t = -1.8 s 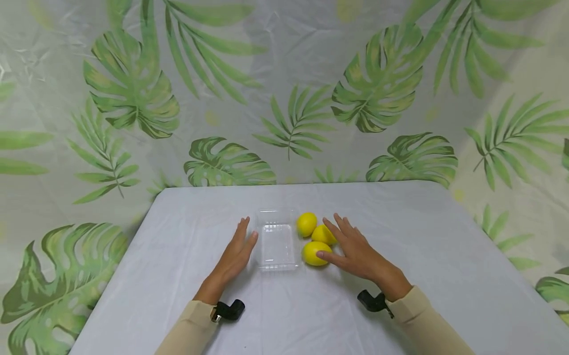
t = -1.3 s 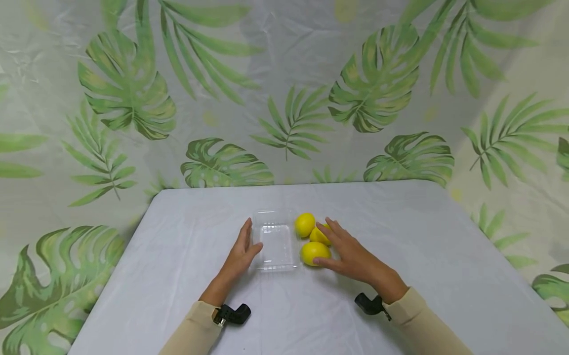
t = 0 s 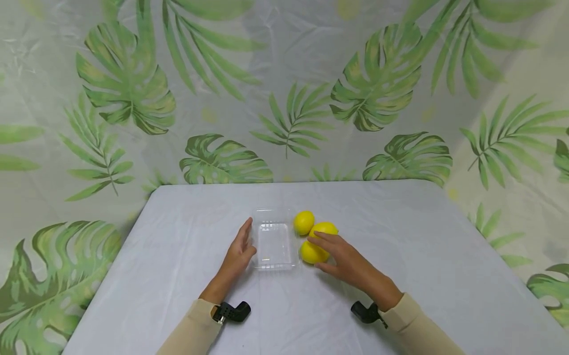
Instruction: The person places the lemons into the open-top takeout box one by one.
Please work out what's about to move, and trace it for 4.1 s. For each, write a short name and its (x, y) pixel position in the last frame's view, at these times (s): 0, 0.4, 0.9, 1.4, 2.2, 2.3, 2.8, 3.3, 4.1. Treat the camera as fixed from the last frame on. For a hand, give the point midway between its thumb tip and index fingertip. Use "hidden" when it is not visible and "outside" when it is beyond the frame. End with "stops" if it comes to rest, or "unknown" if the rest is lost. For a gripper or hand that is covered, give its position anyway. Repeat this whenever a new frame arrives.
yellow lemon: (314, 251) (314, 251) (315, 251) (312, 255) (311, 256) (312, 255) (315, 253) (318, 249) (308, 241)
right hand: (316, 253) (315, 255) (315, 254) (312, 255) (312, 255) (312, 255) (315, 253) (318, 249) (308, 241)

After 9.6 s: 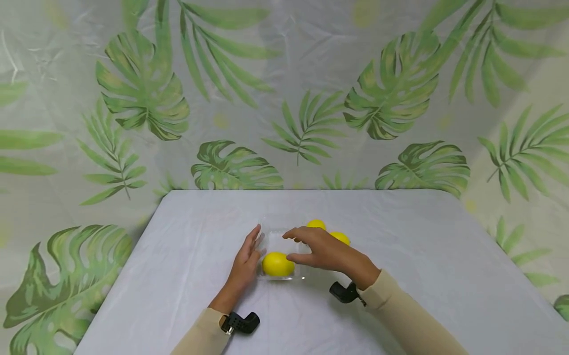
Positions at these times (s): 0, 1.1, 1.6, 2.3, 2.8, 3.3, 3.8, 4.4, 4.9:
right hand: (290, 248) (327, 232) (332, 235) (334, 240) stops

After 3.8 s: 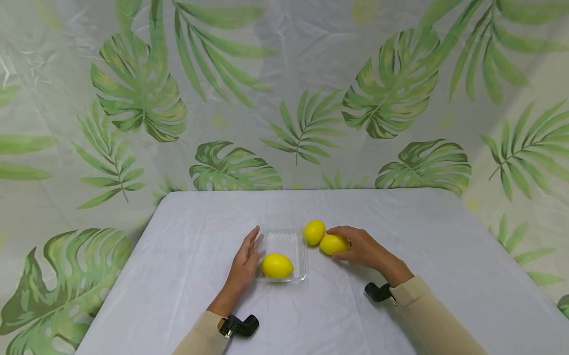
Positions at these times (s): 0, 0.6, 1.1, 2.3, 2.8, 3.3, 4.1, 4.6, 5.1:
yellow lemon: (334, 245) (337, 245) (333, 242) (316, 234) (304, 235) (293, 237) (284, 240) (285, 243) (286, 245)
right hand: (334, 244) (336, 244) (333, 242) (315, 235) (304, 235) (294, 236) (284, 240) (285, 243) (285, 245)

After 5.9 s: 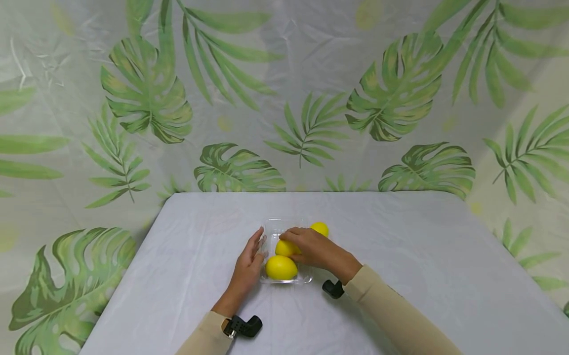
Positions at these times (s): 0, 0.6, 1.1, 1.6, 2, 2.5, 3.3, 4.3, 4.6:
right hand: (288, 248) (288, 249) (290, 249) (292, 247) (296, 243) (303, 237) (313, 232) (314, 232) unknown

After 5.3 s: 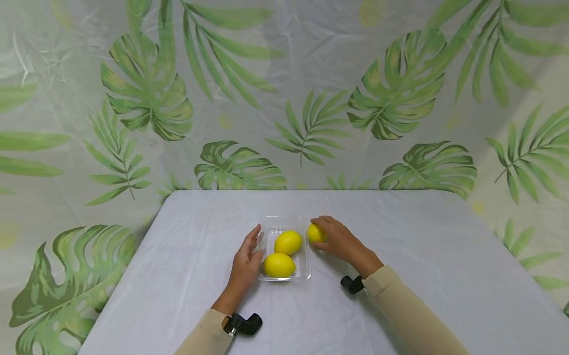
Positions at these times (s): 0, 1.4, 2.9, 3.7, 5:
yellow lemon: (317, 233) (320, 228) (294, 222) (275, 227) (274, 232)
right hand: (315, 232) (320, 226) (294, 221) (277, 226) (274, 232)

